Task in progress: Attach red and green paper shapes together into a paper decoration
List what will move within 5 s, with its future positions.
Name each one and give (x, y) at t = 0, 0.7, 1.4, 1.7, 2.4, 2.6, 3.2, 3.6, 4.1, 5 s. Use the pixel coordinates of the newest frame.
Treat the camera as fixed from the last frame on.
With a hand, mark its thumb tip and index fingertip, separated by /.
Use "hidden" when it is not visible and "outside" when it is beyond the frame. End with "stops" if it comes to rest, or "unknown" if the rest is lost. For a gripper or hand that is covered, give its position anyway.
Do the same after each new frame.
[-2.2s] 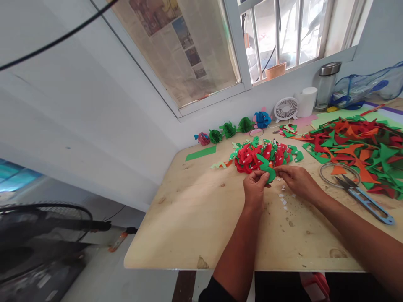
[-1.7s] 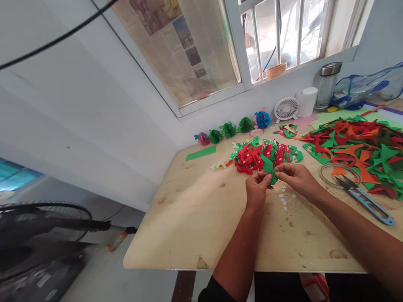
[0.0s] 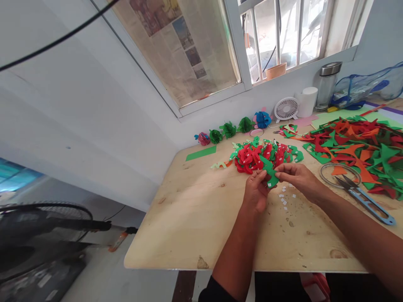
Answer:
green paper cutout with orange tab: (269, 170) (268, 170) (268, 169) (272, 166) (277, 164) (277, 164) (272, 167) stops
left hand: (267, 172)/(265, 175) (266, 170)/(263, 174) (265, 170)/(263, 174) (269, 172)/(270, 173) (273, 173)/(273, 171) (275, 175)/(274, 171) (275, 175)/(272, 175) stops
right hand: (273, 173)/(275, 176) (272, 173)/(275, 178) (271, 176)/(274, 181) (274, 172)/(280, 179) (278, 167)/(281, 172) (278, 167)/(282, 172) (274, 171)/(278, 178) stops

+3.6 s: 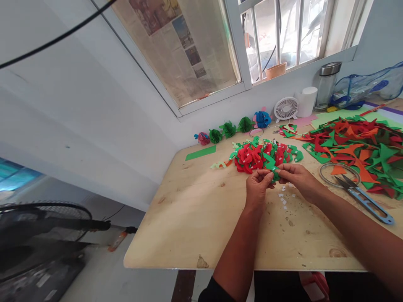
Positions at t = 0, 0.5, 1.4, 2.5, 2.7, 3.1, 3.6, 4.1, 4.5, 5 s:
right hand: (273, 170)/(278, 178) (274, 171)/(278, 178) (275, 170)/(278, 177) (276, 168)/(276, 167) (277, 170)/(277, 168) (274, 176)/(269, 175) stops

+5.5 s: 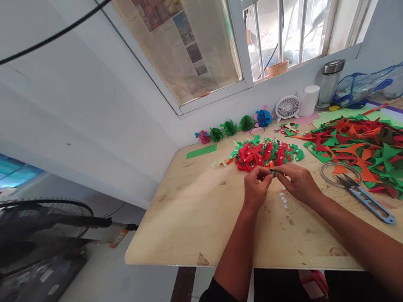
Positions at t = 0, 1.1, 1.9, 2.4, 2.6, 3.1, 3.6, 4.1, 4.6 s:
left hand: (275, 174)/(273, 177) (270, 172)/(271, 174) (272, 174)/(270, 177) (276, 175)/(273, 181) (274, 176)/(271, 177) (270, 172)/(271, 173) (267, 170)/(267, 168) (268, 171)/(268, 172) (270, 172)/(269, 174)

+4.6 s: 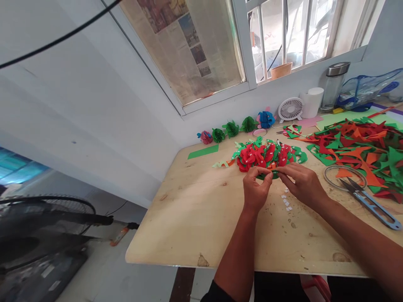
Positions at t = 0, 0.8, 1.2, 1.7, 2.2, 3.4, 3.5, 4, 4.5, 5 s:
green paper cutout with orange tab: (273, 173) (275, 173) (275, 173) (273, 176) (274, 174) (275, 172) (274, 174) (273, 178) (272, 180) (273, 183)

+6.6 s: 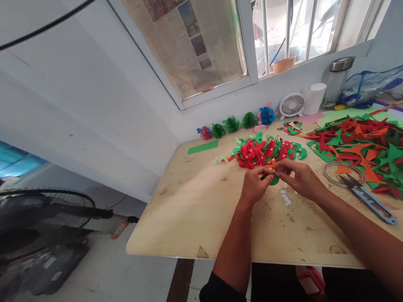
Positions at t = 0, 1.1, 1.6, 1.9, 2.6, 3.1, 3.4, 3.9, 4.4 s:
green paper cutout with orange tab: (273, 178) (268, 163) (267, 165) (266, 163) (266, 163) (263, 166) (265, 168) (270, 170) (271, 170)
left hand: (275, 176)/(276, 178) (277, 171)/(274, 169) (277, 171)/(274, 168) (274, 168)/(272, 168) (270, 170)/(269, 168) (267, 167)/(266, 166) (267, 168)/(263, 166) (275, 172)/(271, 164) (271, 169)/(269, 165)
right hand: (275, 173)/(275, 173) (282, 163)/(283, 166) (282, 164)/(282, 166) (281, 164)/(282, 167) (279, 170)/(277, 172) (274, 175)/(272, 179) (276, 172)/(273, 171) (275, 172)/(276, 174) (276, 172)/(278, 174)

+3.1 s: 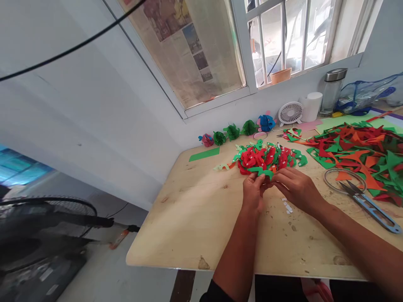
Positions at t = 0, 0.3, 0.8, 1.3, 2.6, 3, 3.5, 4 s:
green paper cutout with orange tab: (263, 173) (265, 175) (271, 177) (272, 177) (273, 179) (274, 178) stops
left hand: (267, 174)/(266, 173) (268, 175)/(263, 173) (275, 179)/(272, 171) (271, 176)/(270, 172) (273, 176)/(270, 178) (271, 176)/(269, 177) (272, 178)/(270, 179) (270, 175)/(270, 177)
right hand: (274, 182)/(273, 186) (276, 179)/(273, 178) (276, 179)/(276, 181) (277, 179)/(278, 181) (276, 181)/(277, 183) (277, 175)/(280, 183) (281, 172)/(280, 182) (281, 171)/(279, 178)

